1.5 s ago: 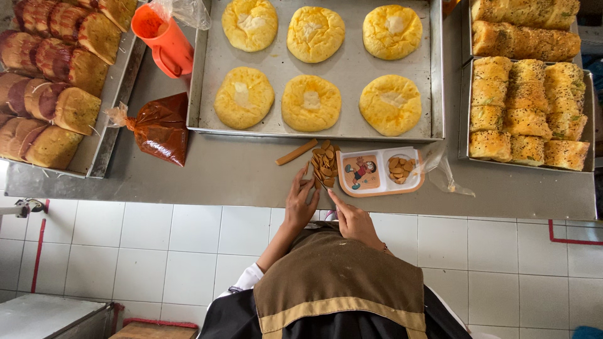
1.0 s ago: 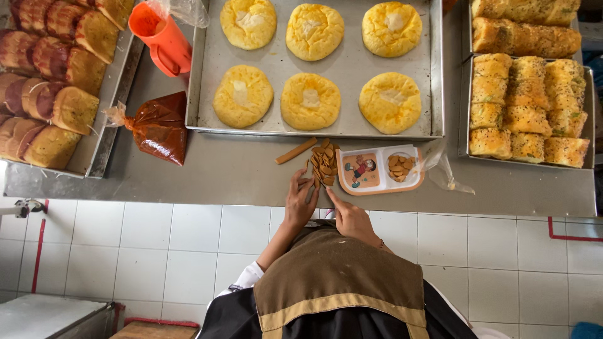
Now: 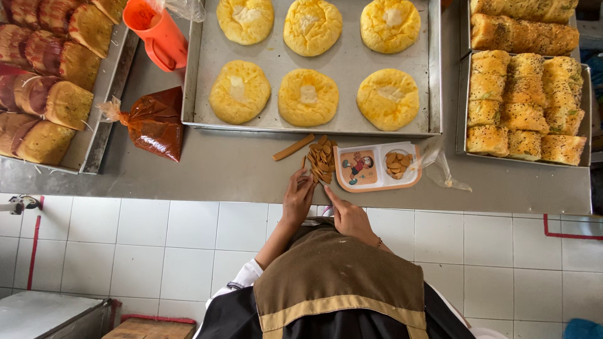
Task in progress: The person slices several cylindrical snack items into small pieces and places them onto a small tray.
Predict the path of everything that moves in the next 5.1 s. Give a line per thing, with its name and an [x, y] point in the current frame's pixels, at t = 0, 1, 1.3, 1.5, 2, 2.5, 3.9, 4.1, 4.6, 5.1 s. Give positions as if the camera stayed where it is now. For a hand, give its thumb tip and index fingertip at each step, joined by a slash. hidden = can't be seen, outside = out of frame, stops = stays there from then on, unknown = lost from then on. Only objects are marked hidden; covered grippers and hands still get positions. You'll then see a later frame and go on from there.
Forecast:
knife with light blue handle: [324, 185] [340, 181] [317, 197] [315, 186] [319, 177] [317, 180] [315, 180] [316, 180] [315, 180] [318, 175]
brown sausage stick: [294, 147] [300, 143] [298, 139] [296, 155] [304, 170] stops
left hand: [314, 184]/[311, 175] [295, 149]/[292, 138] [295, 145]/[293, 135] [292, 164]/[289, 150] [310, 183]/[303, 165] stops
right hand: [333, 207]/[327, 185] [348, 188]/[341, 179] [322, 205]/[318, 195] [314, 192]/[311, 181] [326, 195]/[319, 172] [326, 199]/[318, 177] [325, 199]/[318, 177] [326, 200]/[317, 177] [326, 200]/[317, 179] [327, 194]/[320, 172]

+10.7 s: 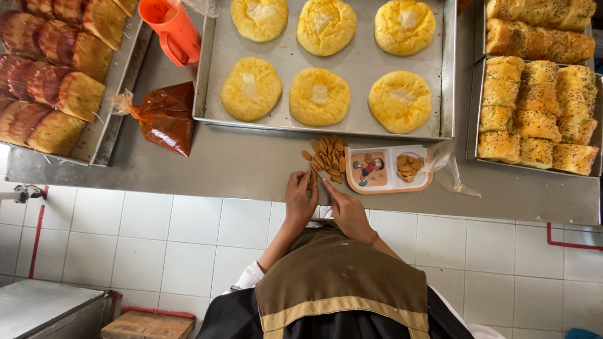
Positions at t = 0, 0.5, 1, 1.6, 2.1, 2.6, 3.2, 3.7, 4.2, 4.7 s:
knife with light blue handle: [324, 182] [324, 184] [325, 181] [324, 183] [323, 182] [321, 182] [324, 183] [323, 184] [340, 173] [372, 174]
left hand: [314, 184]/[309, 170] [315, 184]/[310, 170] [314, 181]/[309, 171] [314, 181]/[310, 171] [314, 182]/[311, 172] [314, 181]/[311, 172] [313, 180]/[305, 165] [312, 179]/[307, 166] [316, 175]/[309, 164] [323, 169]/[299, 148]
right hand: [333, 201]/[324, 178] [334, 205]/[325, 184] [335, 201]/[328, 179] [333, 203]/[325, 182] [332, 203]/[324, 181] [331, 201]/[324, 177] [334, 202]/[326, 181] [332, 203]/[325, 182] [343, 191]/[339, 173] [369, 189]/[369, 170]

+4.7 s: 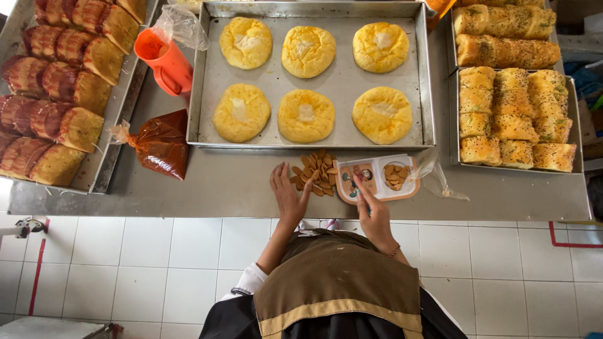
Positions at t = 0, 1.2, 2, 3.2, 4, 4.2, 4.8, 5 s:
knife with light blue handle: [356, 181] [364, 192] [442, 171] [440, 189] stops
pile of sausage slices: [317, 173] [321, 164] [323, 171] [311, 171] [305, 171] [309, 171] [344, 168] [366, 175]
left hand: [311, 180]/[286, 162] [341, 179]/[345, 150] [335, 182]/[329, 158] [302, 171]/[290, 155] [298, 168]/[302, 156] [298, 170]/[309, 157] [340, 161]/[348, 152] [359, 156]/[370, 149]
right hand: [355, 196]/[354, 178] [366, 203]/[376, 196] [427, 178]/[441, 170] [348, 158]/[358, 164] [303, 185]/[314, 162] [308, 176]/[321, 157] [354, 167]/[350, 153] [382, 166]/[371, 164]

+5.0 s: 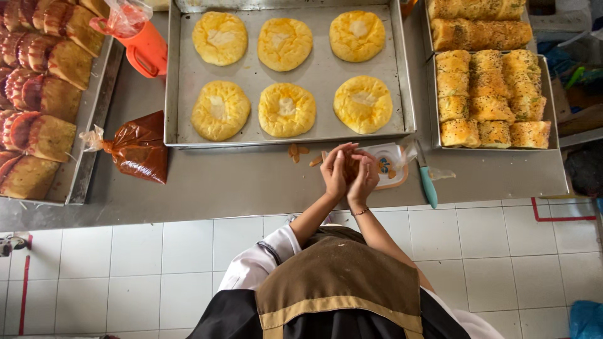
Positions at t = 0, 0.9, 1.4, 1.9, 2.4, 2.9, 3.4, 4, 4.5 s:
left hand: [341, 149]/[351, 142] [315, 171]/[316, 163] [306, 167]/[308, 156] [348, 161]/[347, 154] [300, 172]/[293, 164] [341, 174]/[341, 169] [354, 186]/[354, 182] [309, 203]/[308, 199] [238, 204]/[237, 201]
right hand: [364, 157]/[354, 156] [334, 210]/[331, 199] [323, 207]/[318, 200] [367, 172]/[369, 165] [387, 172]/[386, 161] [407, 198]/[408, 190] [435, 229]/[434, 222] [393, 208]/[392, 208] [331, 185]/[334, 173]

